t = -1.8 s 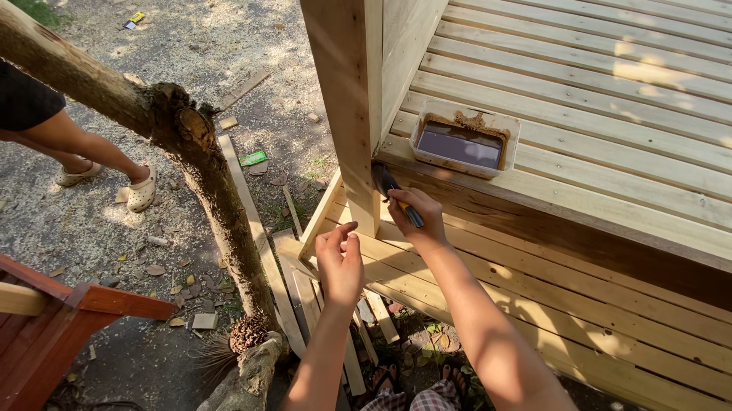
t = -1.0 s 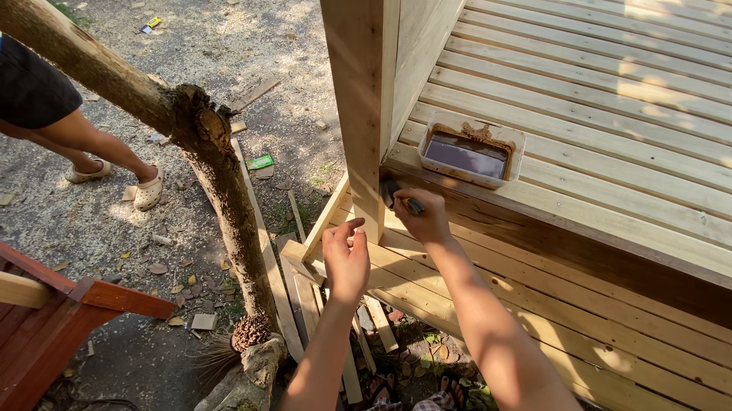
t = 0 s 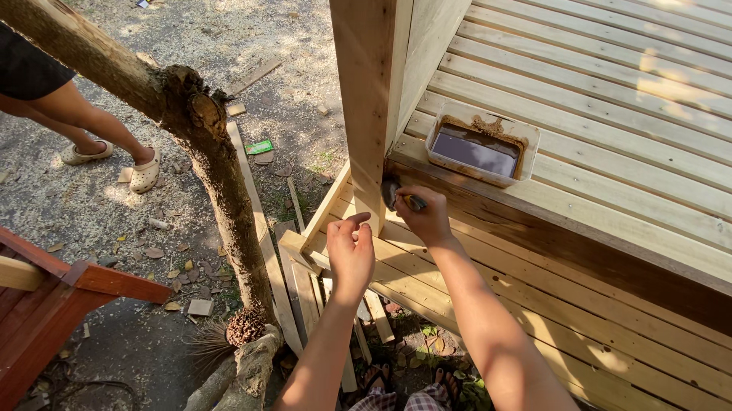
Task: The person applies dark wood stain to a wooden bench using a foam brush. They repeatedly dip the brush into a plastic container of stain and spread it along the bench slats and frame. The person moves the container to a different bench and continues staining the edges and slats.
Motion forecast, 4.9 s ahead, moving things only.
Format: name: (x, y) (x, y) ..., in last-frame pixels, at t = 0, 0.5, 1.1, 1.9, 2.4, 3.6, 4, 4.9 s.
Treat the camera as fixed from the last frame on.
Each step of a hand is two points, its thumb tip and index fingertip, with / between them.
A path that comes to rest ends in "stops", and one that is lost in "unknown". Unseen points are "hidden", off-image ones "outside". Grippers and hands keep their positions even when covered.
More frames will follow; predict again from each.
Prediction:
paintbrush with black and yellow handle: (401, 198) (401, 201) (419, 200) (433, 202) (412, 190) (415, 204) (420, 213) (412, 213)
left hand: (364, 226)/(366, 216) (366, 224)/(369, 215) (362, 233)/(364, 223) (374, 228)/(377, 218) (381, 227)/(384, 218) (381, 221)/(384, 211) (369, 231)/(371, 220) (377, 234)/(378, 224)
right hand: (401, 200)/(402, 193) (410, 219)/(407, 210) (411, 207)/(410, 199) (420, 202)/(419, 195) (419, 203)/(419, 195) (419, 213)/(419, 204) (419, 221)/(418, 215) (418, 227)/(418, 221)

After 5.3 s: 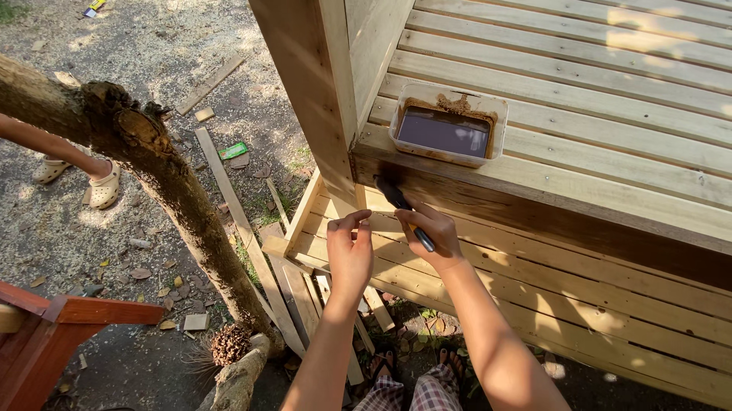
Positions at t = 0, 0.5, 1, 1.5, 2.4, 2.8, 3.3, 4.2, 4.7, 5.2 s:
paintbrush with black and yellow handle: (404, 210) (404, 202) (434, 205) (375, 202) (532, 268) (484, 256) (490, 258) (397, 222) (486, 239) (498, 227)
left hand: (364, 221)/(367, 211) (373, 219)/(378, 209) (373, 218)/(376, 208) (360, 219)/(363, 212) (400, 237)/(405, 228) (379, 244)/(383, 236) (367, 241)/(372, 233) (352, 232)/(359, 224) (363, 236)/(369, 228) (383, 236)/(389, 226)
right hand: (414, 225)/(411, 220) (419, 218)/(417, 212) (439, 222)/(438, 214) (388, 218)/(382, 208) (525, 270)/(536, 257) (473, 248)/(484, 257) (473, 245)/(479, 248) (394, 229)/(396, 231) (478, 250)/(477, 247) (492, 235)/(480, 228)

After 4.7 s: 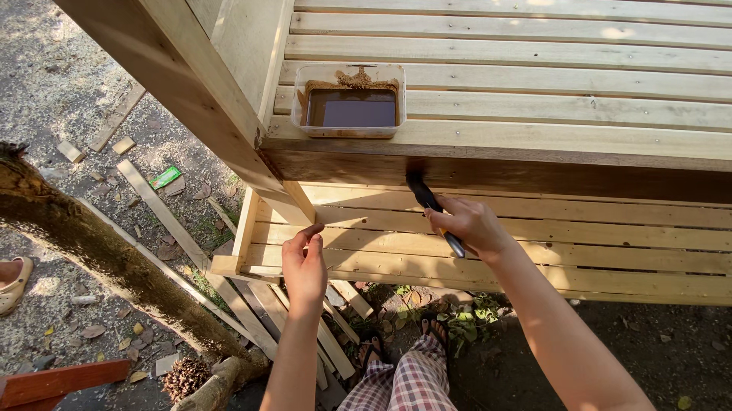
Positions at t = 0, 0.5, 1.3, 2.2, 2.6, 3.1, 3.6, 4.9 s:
paintbrush with black and yellow handle: (433, 210) (441, 196) (425, 199) (393, 194) (542, 206) (473, 209) (482, 234) (482, 239)
left hand: (316, 236)/(321, 227) (335, 231)/(339, 220) (336, 230)/(340, 220) (355, 222)/(359, 211) (374, 224)/(378, 214) (392, 222)/(396, 213) (391, 229)/(396, 221) (405, 226)/(412, 222)
right hand: (429, 223)/(427, 219) (438, 204)/(425, 201) (432, 209)/(417, 202) (408, 204)/(403, 199) (536, 218)/(526, 205) (464, 214)/(465, 202) (503, 239)/(510, 229) (501, 245)/(505, 237)

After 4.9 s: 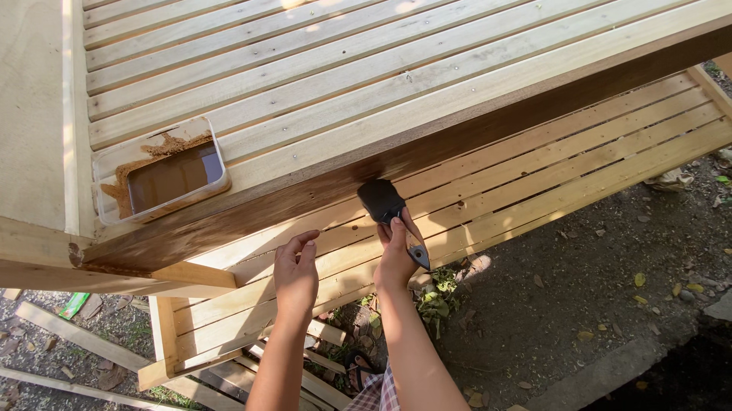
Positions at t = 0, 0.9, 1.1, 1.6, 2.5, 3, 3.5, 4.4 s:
paintbrush with black and yellow handle: (392, 218) (401, 215) (365, 229) (384, 222) (341, 233) (358, 225) (375, 218) (339, 206)
left hand: (309, 241)/(317, 233) (305, 246)/(312, 237) (305, 249)/(311, 241) (286, 250)/(294, 241) (284, 243)/(291, 233) (273, 248)/(278, 237) (280, 242)/(286, 230) (242, 237)/(244, 223)
right hand: (409, 216)/(412, 207) (392, 223)/(396, 213) (383, 224)/(387, 215) (386, 223)/(387, 214) (358, 227)/(360, 215) (363, 218)/(371, 204) (385, 214)/(388, 203) (337, 217)/(323, 208)

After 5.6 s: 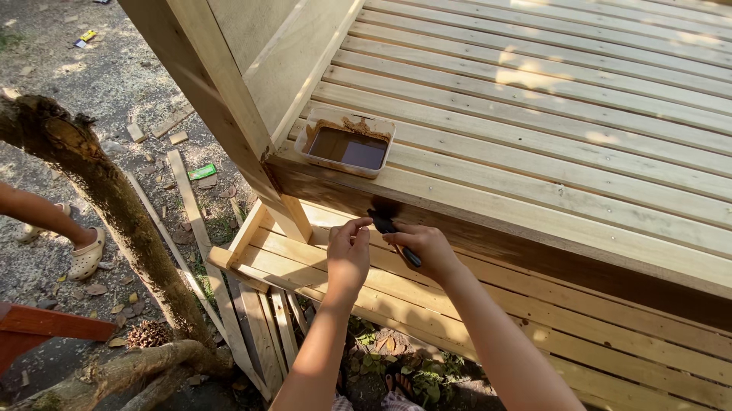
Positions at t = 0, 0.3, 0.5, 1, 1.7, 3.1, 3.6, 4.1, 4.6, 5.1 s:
paintbrush with black and yellow handle: (392, 235) (442, 242) (498, 255) (406, 230) (525, 252) (526, 244) (473, 216) (494, 227) (469, 256) (467, 254)
left hand: (363, 229)/(369, 222) (381, 220)/(385, 213) (390, 224)/(394, 218) (390, 226)/(394, 221) (395, 236)/(401, 231) (400, 219)/(407, 214) (369, 225)/(374, 220) (381, 221)/(387, 216) (399, 222)/(404, 215) (401, 220)/(407, 215)
right hand: (401, 246)/(388, 237) (447, 256)/(434, 246) (501, 269)/(486, 260) (409, 243)/(402, 236) (528, 269)/(511, 258) (524, 257)/(514, 243) (471, 227)/(463, 217) (495, 241)/(485, 230) (485, 271)/(472, 261) (485, 272)/(476, 263)

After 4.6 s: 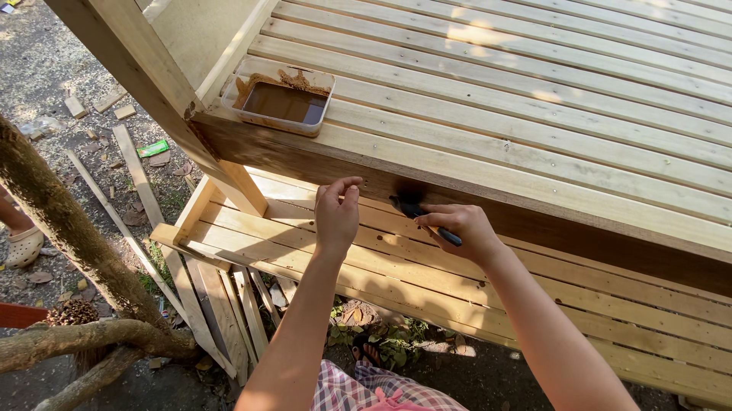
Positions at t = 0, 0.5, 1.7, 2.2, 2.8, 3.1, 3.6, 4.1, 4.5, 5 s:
paintbrush with black and yellow handle: (424, 219) (422, 217) (347, 206) (410, 207) (353, 191) (295, 176) (332, 169) (336, 173) (268, 177) (294, 193)
left hand: (353, 188)/(359, 181) (355, 186)/(362, 181) (311, 205)/(317, 198) (294, 210)/(298, 201) (262, 195)/(267, 185) (253, 171)/(258, 162) (256, 165)/(261, 161) (255, 165)/(261, 159) (240, 186)/(248, 178) (237, 208)/(243, 198)
right hand: (440, 234)/(428, 225) (440, 234)/(430, 226) (364, 219)/(349, 211) (407, 215)/(401, 208) (343, 197)/(337, 189) (300, 187)/(292, 180) (336, 180)/(327, 167) (336, 185)/(329, 173) (286, 190)/(272, 180) (302, 202)/(293, 197)

